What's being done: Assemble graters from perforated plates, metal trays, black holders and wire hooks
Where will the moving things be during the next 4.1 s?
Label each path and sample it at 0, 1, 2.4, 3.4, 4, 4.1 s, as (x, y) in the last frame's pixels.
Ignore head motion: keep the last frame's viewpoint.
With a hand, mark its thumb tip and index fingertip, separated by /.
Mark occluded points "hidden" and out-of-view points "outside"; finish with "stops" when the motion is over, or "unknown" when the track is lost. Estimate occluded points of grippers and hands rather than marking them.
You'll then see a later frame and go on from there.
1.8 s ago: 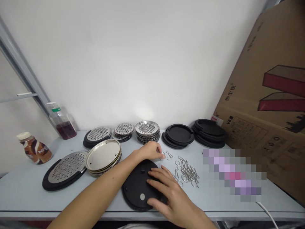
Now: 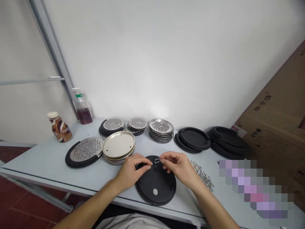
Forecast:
wire hook: (158, 161) (157, 171) (157, 165) stops
right hand: (163, 159)/(160, 159) (159, 172)/(154, 171) (162, 168)/(157, 167) (163, 168)/(157, 165) (161, 170)/(156, 169) (161, 170)/(157, 169)

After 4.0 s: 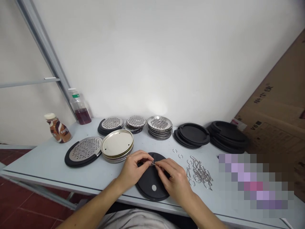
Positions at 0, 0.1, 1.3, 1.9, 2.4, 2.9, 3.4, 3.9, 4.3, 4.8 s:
right hand: (159, 167)/(154, 165) (159, 167)/(155, 166) (157, 170)/(151, 167) (161, 166)/(155, 164) (162, 165)/(158, 166) (162, 164)/(155, 158) (159, 165)/(155, 164) (157, 165)/(154, 161) stops

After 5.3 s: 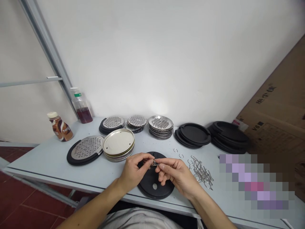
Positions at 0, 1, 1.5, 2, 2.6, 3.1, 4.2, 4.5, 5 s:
right hand: (160, 165)/(154, 162) (159, 168)/(151, 161) (160, 164)/(154, 166) (159, 164)/(154, 168) stops

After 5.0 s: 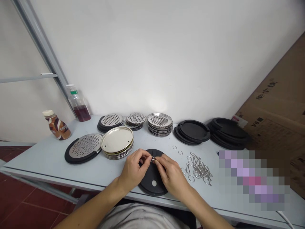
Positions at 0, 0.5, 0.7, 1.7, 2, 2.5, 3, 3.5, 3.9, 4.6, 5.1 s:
round grater with black holder and perforated plate: (154, 173) (154, 173) (154, 173) (154, 173) (154, 173) (154, 173) (154, 173) (154, 173) (153, 174) (152, 181) (152, 181)
wire hook: (154, 159) (154, 160) (153, 160) (154, 161) (155, 161) (153, 162) (156, 162) (156, 161) (159, 156) (154, 153) (154, 154)
left hand: (150, 157)/(150, 159) (150, 157)/(151, 160) (150, 158)/(151, 160) (151, 161)/(153, 162) (151, 159)/(153, 160) (150, 155)/(152, 156) (153, 162)/(156, 161) (151, 159)/(153, 158) (151, 162)/(157, 158) (149, 153)/(153, 152) (149, 154)/(153, 154)
right hand: (157, 161)/(154, 167) (156, 162)/(152, 166) (156, 163)/(152, 167) (157, 162)/(155, 172) (158, 163)/(157, 173) (156, 163)/(153, 168) (155, 166)/(154, 155) (158, 162)/(154, 160) (162, 159)/(160, 159) (159, 155)/(152, 153) (160, 157)/(151, 154)

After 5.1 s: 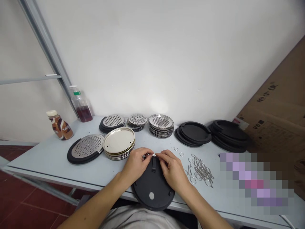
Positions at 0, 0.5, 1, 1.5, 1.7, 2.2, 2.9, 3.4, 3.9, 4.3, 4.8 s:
left hand: (150, 155)/(155, 155) (149, 156)/(154, 155) (149, 156)/(155, 157) (150, 157)/(155, 158) (150, 157)/(155, 158) (151, 158)/(156, 159) (152, 157)/(156, 158) (153, 157)/(158, 157) (153, 157)/(160, 157) (152, 157)/(157, 152) (152, 171)/(156, 153)
right hand: (162, 159)/(153, 155) (161, 158)/(152, 156) (161, 158)/(152, 157) (161, 160)/(153, 160) (162, 161)/(155, 161) (161, 161)/(155, 163) (161, 161)/(158, 165) (162, 161)/(160, 164) (163, 161)/(159, 162) (163, 160)/(158, 156) (164, 160)/(158, 155)

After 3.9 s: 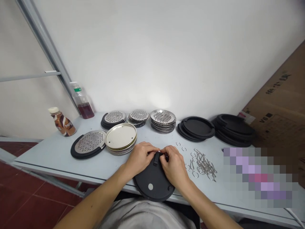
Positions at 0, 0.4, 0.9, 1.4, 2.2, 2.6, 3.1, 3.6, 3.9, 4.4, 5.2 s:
round grater with black holder and perforated plate: (153, 175) (154, 176) (155, 175) (154, 175) (155, 175) (155, 175) (160, 171) (155, 158) stops
left hand: (155, 152)/(162, 151) (154, 151)/(159, 147) (154, 165)/(158, 147) (160, 204)/(163, 165) (158, 208)/(163, 164) (156, 211)/(163, 165) (160, 201)/(163, 168) (147, 155)/(149, 146) (145, 151)/(146, 142) (151, 157)/(145, 143) (149, 156)/(146, 144)
right hand: (165, 155)/(161, 156) (165, 154)/(160, 150) (167, 155)/(160, 150) (167, 154)/(160, 154) (170, 155)/(166, 155) (169, 153)/(164, 151) (175, 146)/(167, 152) (175, 146)/(171, 157) (168, 152)/(163, 148) (168, 157)/(161, 151) (167, 156)/(161, 148)

